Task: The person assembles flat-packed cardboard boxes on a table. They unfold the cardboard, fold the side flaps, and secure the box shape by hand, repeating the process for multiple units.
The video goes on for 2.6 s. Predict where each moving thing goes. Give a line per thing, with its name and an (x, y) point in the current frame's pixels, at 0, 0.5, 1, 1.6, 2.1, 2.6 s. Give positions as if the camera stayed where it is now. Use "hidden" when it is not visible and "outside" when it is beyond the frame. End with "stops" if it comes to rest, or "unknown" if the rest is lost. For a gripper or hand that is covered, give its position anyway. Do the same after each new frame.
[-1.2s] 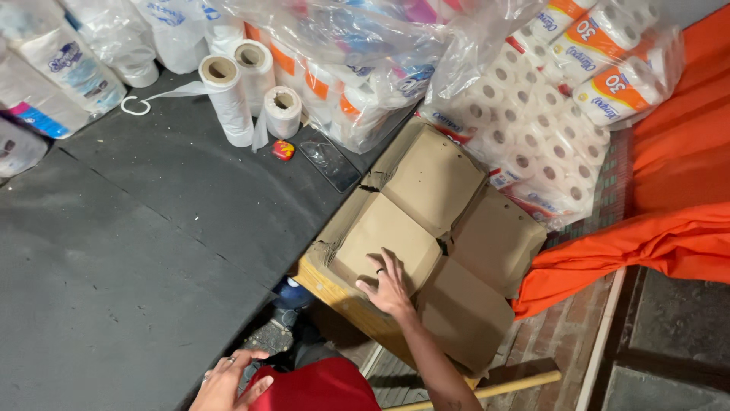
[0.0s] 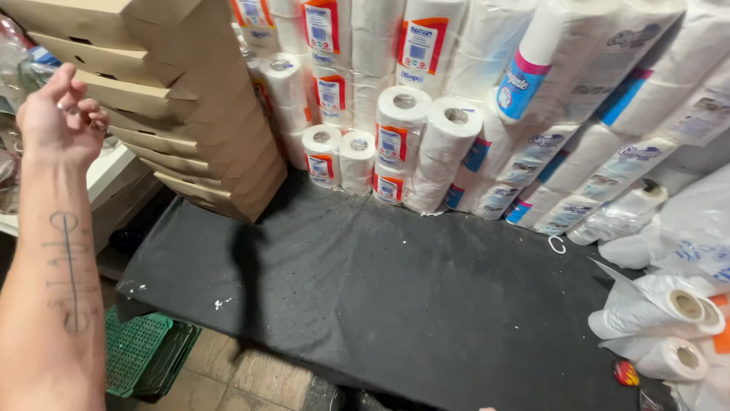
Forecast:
assembled brown cardboard box: (114, 21) (234, 113) (323, 182) (420, 320) (424, 324) (427, 316)

